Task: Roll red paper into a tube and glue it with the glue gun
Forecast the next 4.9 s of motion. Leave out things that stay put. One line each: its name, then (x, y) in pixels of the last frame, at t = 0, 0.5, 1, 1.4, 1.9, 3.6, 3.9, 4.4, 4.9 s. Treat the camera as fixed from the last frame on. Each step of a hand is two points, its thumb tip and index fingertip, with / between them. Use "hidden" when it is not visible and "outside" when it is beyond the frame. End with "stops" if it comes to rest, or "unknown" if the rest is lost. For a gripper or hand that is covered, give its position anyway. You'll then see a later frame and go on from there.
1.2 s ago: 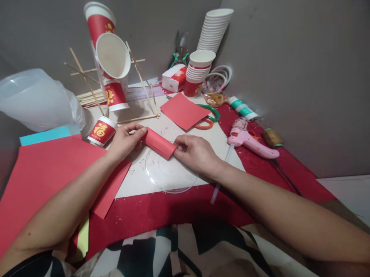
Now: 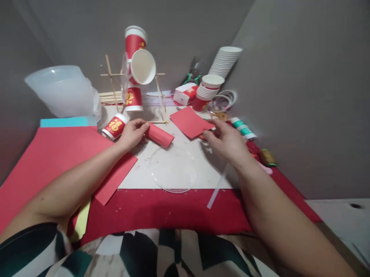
small square red paper sheet: (191, 122) (191, 122) (189, 123) (182, 113) (173, 138) (181, 162) (181, 170) (188, 141) (181, 159)
pink hot glue gun: (257, 156) (257, 156) (257, 156) (257, 156) (257, 156) (275, 137) (216, 135) (242, 122) (232, 131)
left hand: (149, 124)/(149, 127) (147, 121)/(148, 119) unknown
right hand: (203, 132)/(204, 122) (198, 136)/(192, 131) (194, 137)/(194, 133) (205, 135)/(196, 126) (222, 161)/(212, 151) (239, 145)/(248, 150) (194, 149)/(202, 146) (210, 132)/(217, 129) (202, 144)/(203, 140)

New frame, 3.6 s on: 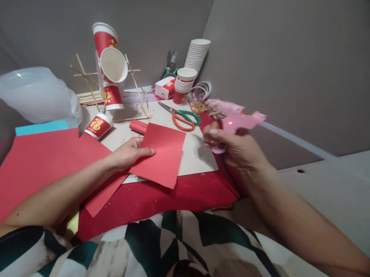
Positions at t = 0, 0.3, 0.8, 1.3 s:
small square red paper sheet: (160, 155) (149, 163) (159, 129) (151, 143)
pink hot glue gun: (232, 123) (187, 127) (209, 112) (199, 121)
left hand: (159, 152)/(158, 152) (161, 158)/(163, 156) (155, 141)/(157, 139) (154, 142)/(156, 138)
right hand: (204, 133)/(213, 137) (169, 142)/(177, 138) (184, 124)/(190, 121) (176, 136)/(178, 133)

